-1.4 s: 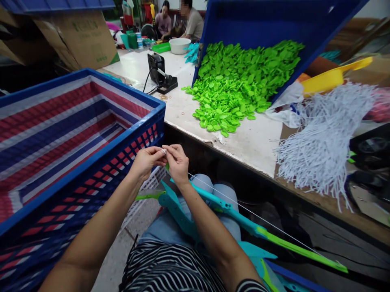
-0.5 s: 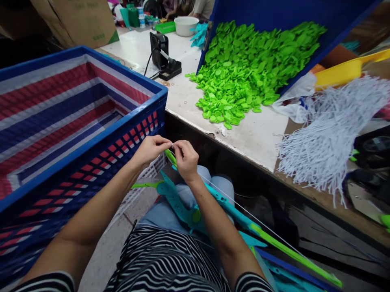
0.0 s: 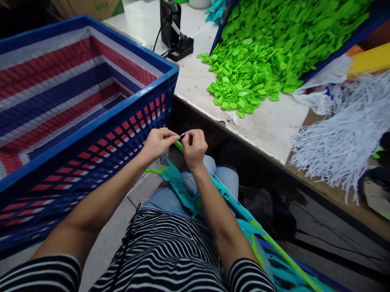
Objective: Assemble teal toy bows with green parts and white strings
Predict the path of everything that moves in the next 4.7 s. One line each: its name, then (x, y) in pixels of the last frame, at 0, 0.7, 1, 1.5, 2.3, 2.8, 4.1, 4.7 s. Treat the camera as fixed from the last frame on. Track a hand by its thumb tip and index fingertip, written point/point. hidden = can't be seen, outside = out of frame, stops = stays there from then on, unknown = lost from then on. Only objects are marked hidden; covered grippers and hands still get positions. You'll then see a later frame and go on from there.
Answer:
teal toy bow with green tips: (222, 195) (220, 187) stops
teal toy bow with green tips: (198, 207) (200, 201) (193, 222) (195, 230) (191, 226) (192, 227) hidden (201, 191)
white string: (235, 200) (156, 161) stops
white string: hidden hidden hidden hidden (153, 219) (161, 221) hidden (210, 242)
left hand: (180, 135)/(180, 138) (146, 208)/(146, 212) (147, 191)/(145, 204) (164, 221)/(166, 219) (131, 170)/(133, 173) (135, 167)/(134, 161) (156, 148)/(153, 148) (154, 156)/(151, 153)
right hand: (186, 134)/(181, 138) (144, 171)/(139, 163) (143, 178)/(138, 166) (148, 180)/(143, 169) (147, 182)/(146, 169) (145, 183)/(143, 171) (146, 160)/(145, 162) (149, 150)/(146, 151)

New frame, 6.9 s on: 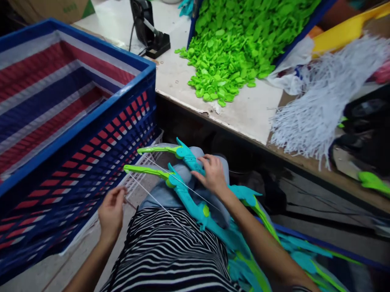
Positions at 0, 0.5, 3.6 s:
teal toy bow with green tips: (210, 176) (213, 194) (110, 158)
teal toy bow with green tips: (205, 213) (207, 211) (117, 160)
white string: (201, 197) (227, 166) (88, 142)
white string: (177, 221) (173, 153) (96, 152)
left hand: (128, 190)/(130, 186) (192, 197)/(197, 186) (105, 159)/(105, 156)
right hand: (190, 170)/(193, 161) (216, 185)/(211, 180) (98, 100)/(100, 106)

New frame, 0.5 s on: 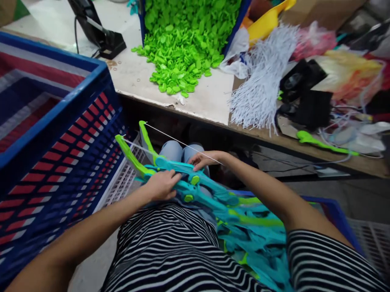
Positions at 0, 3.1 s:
teal toy bow with green tips: (195, 180) (86, 173)
teal toy bow with green tips: (189, 197) (93, 173)
white string: (198, 151) (53, 161)
white string: (146, 151) (66, 170)
left hand: (175, 188)/(178, 177) (80, 175)/(79, 173)
right hand: (193, 171)/(190, 168) (44, 110)/(51, 116)

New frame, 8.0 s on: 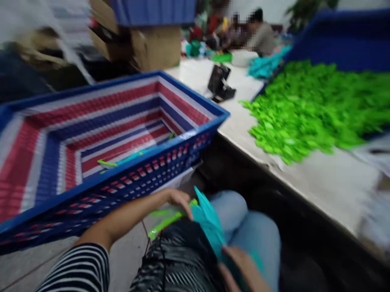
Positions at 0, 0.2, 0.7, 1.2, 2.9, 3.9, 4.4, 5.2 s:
teal toy bow with green tips: (224, 251) (228, 263) (229, 257) (227, 255) (239, 265) (239, 248) (267, 236) (256, 230)
teal toy bow with green tips: hidden hidden (231, 280) (231, 280) (191, 225) (208, 251) (215, 263) (215, 263)
left hand: (190, 224)/(190, 219) (190, 210)/(185, 214) (199, 206)/(191, 208) (195, 216)/(189, 208) (182, 213)/(169, 214) unknown
right hand: (223, 255)/(221, 234) (224, 261)/(228, 235) (225, 247)/(221, 236) (199, 196)/(201, 198) (186, 223)/(191, 211) (240, 238)/(243, 223) (281, 200)/(276, 197) (305, 172)/(305, 166)

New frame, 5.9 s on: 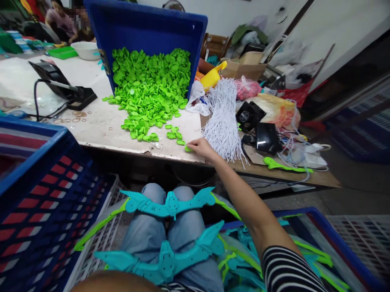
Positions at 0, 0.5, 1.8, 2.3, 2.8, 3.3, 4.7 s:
teal toy bow with green tips: (171, 204) (171, 204) (176, 211) (173, 211) stops
small green plastic cap: (188, 149) (191, 154) (175, 214) (174, 219) hidden hidden hidden
small green plastic cap: (181, 143) (181, 143) (181, 143) (181, 143) (181, 146) (188, 150) (173, 210)
right hand: (187, 145)/(186, 147) (194, 151)/(192, 148) (175, 218)/(173, 211) (174, 210)/(174, 197) (183, 142)/(180, 144) (184, 147)/(187, 145) (174, 175)/(173, 175)

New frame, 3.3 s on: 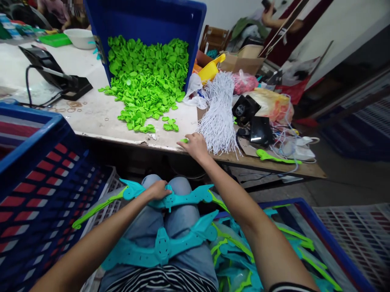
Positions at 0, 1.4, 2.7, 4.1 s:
teal toy bow with green tips: (162, 247) (162, 247) (170, 232) (170, 234)
small green plastic cap: (185, 141) (169, 198) (167, 194) (167, 194)
small green plastic cap: hidden hidden (186, 142) (169, 234)
left hand: (171, 192)/(169, 190) (172, 192)/(170, 191) (169, 222)/(168, 223) (172, 226)/(169, 225)
right hand: (181, 139)/(184, 137) (170, 165)/(170, 166) (183, 144)/(182, 141) (168, 193)/(166, 190)

